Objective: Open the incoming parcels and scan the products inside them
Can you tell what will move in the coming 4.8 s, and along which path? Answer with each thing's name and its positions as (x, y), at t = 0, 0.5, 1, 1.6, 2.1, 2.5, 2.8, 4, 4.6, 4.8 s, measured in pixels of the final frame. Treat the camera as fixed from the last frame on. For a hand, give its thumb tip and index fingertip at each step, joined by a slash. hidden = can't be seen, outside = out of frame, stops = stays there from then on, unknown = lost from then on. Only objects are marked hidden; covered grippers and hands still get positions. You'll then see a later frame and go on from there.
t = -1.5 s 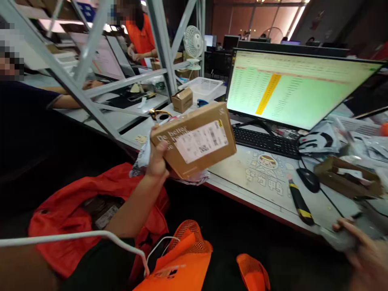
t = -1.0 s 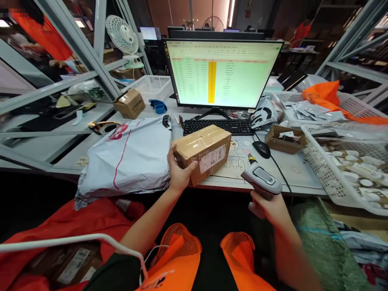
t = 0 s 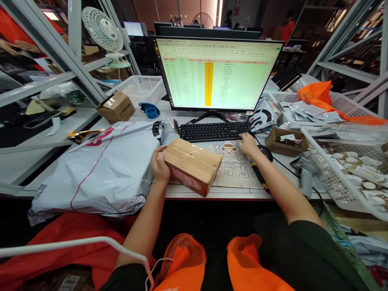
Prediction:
brown cardboard box with shipping label: (193, 166) (184, 167) (184, 170) (183, 171) (188, 170) (187, 171) (187, 173) (191, 179) stops
black and yellow utility knife: (260, 176) hidden hidden (264, 180) (244, 200) (219, 207) (230, 195) (226, 219) (225, 205) (255, 172)
left hand: (159, 153)/(165, 149) (190, 196)/(188, 181) (194, 192)/(189, 177) (192, 193)/(190, 180) (194, 191)/(194, 176) (193, 194)/(194, 175) (192, 194)/(194, 177) (205, 213)/(199, 189) (198, 209)/(199, 188) (195, 206)/(197, 187)
right hand: (240, 142)/(239, 138) (230, 136)/(234, 133) (231, 138)/(236, 133) (249, 156)/(255, 155) (246, 201)/(243, 185) (223, 210)/(220, 192) (232, 196)/(231, 180) (232, 220)/(227, 203) (231, 208)/(226, 194) (249, 183)/(249, 170)

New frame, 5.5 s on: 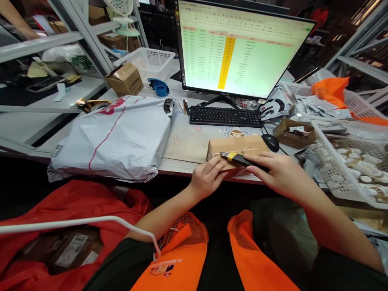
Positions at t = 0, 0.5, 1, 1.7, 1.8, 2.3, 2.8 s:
black and yellow utility knife: (239, 159) (236, 158) (263, 157) (268, 153) stops
left hand: (226, 171)/(227, 162) (225, 170)/(225, 162) (225, 170)/(224, 162) (241, 148)/(243, 132) (243, 148)/(247, 132) (240, 130)/(237, 128) (240, 148)/(243, 143)
right hand: (248, 167)/(242, 156) (245, 162)/(239, 155) (272, 163)/(268, 153) (272, 146)/(264, 145) (270, 145)/(258, 141) (268, 155)/(268, 149) (283, 163)/(269, 170)

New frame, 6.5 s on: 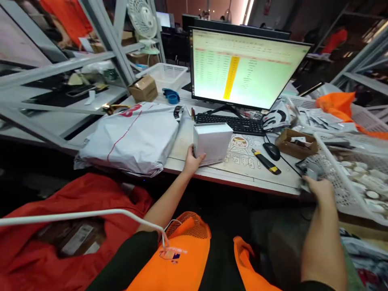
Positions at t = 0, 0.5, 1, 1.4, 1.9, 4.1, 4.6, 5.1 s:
grey handheld barcode scanner: (311, 172) (252, 173) (301, 175) (304, 178) (304, 178) hidden hidden (246, 154)
white product box: (212, 143) (209, 135) (187, 143) (189, 144) (189, 146) hidden hidden hidden
large white plastic mailer with red print: (132, 138) (132, 138) (132, 138) (132, 138) (132, 138) (129, 105) (201, 170) (199, 171)
left hand: (206, 152)/(196, 144) (208, 147)/(196, 142) (189, 158)/(173, 150) (191, 158)/(175, 151) (191, 158)/(174, 150) (102, 149)/(69, 123) (167, 196)/(185, 191) (169, 196)/(179, 186)
right hand: (300, 174)/(302, 178) (243, 186)/(242, 181) (300, 172)/(306, 179) (243, 136)/(245, 133) (240, 131)/(243, 132) unknown

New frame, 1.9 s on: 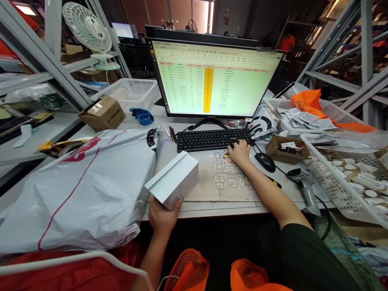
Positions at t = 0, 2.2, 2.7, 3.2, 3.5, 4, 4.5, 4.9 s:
grey handheld barcode scanner: (307, 190) hidden hidden (248, 189) (288, 168) (304, 182) (306, 188) (306, 188)
large white plastic mailer with red print: (82, 190) (53, 171) (195, 220) (192, 216) (174, 221) (116, 218) stops
left hand: (179, 197)/(155, 191) outside (152, 285)/(178, 267) (155, 274)/(169, 254) (114, 262)/(125, 249) (74, 249)/(51, 240) (86, 257)/(44, 250) (86, 271)/(41, 253)

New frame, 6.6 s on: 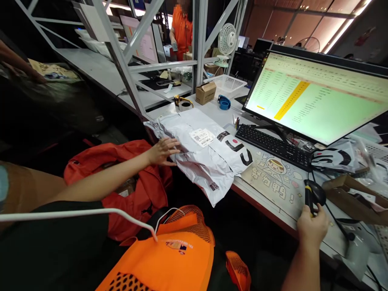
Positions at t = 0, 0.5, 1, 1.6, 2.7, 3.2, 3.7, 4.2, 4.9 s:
black and yellow utility knife: (310, 199) (311, 197) (374, 202) (294, 169) hidden (308, 215) stops
large white plastic mailer with red print: (200, 150) (221, 134) (265, 148) (255, 152) (255, 151) (258, 150) (263, 151) (257, 146) (261, 154)
tape-wrapped brown package with label: hidden hidden hidden hidden hidden (281, 148) (277, 144) (273, 141) (256, 152)
left hand: (179, 158)/(179, 149) (200, 114)/(201, 115) (272, 108)/(266, 111) (267, 121)/(250, 126) (302, 132)/(279, 131) (285, 113)/(268, 113) (282, 112)/(270, 115) (288, 105)/(283, 104) (233, 148)/(223, 140)
right hand: (305, 205)/(317, 202) (306, 206)/(317, 202) (355, 214)/(377, 202) (299, 183)/(301, 166) (310, 183)/(318, 173) (268, 161)/(264, 172) (249, 144)/(248, 155) (242, 157)/(249, 153) (225, 155)/(224, 162)

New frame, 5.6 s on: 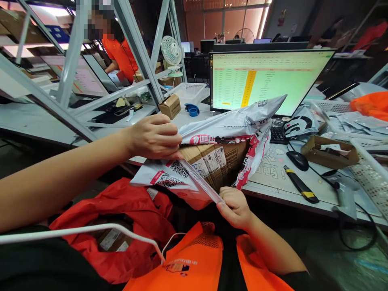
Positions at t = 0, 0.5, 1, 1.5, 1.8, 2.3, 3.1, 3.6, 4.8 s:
large white plastic mailer with red print: (209, 158) (189, 168) (185, 180) (190, 168) (189, 170) (185, 178) (189, 182) (125, 152) (143, 136)
tape-wrapped brown package with label: (213, 162) (197, 160) (178, 174) (176, 179) (176, 179) (174, 173) (168, 169) (121, 158) (136, 140)
left hand: (181, 154)/(167, 150) (152, 137)/(139, 137) (148, 167)/(142, 175) (157, 200)/(159, 192) (153, 200)/(162, 203) (146, 201)/(152, 200) (153, 186)/(154, 192) (67, 172)/(92, 165) unknown
right hand: (217, 203)/(231, 212) (222, 210)/(235, 219) (198, 203)/(209, 211) (188, 196)/(188, 195) (187, 195)/(188, 195) (183, 190)/(178, 189) (163, 168)/(163, 171) (132, 170)/(114, 148) (177, 134)/(186, 134)

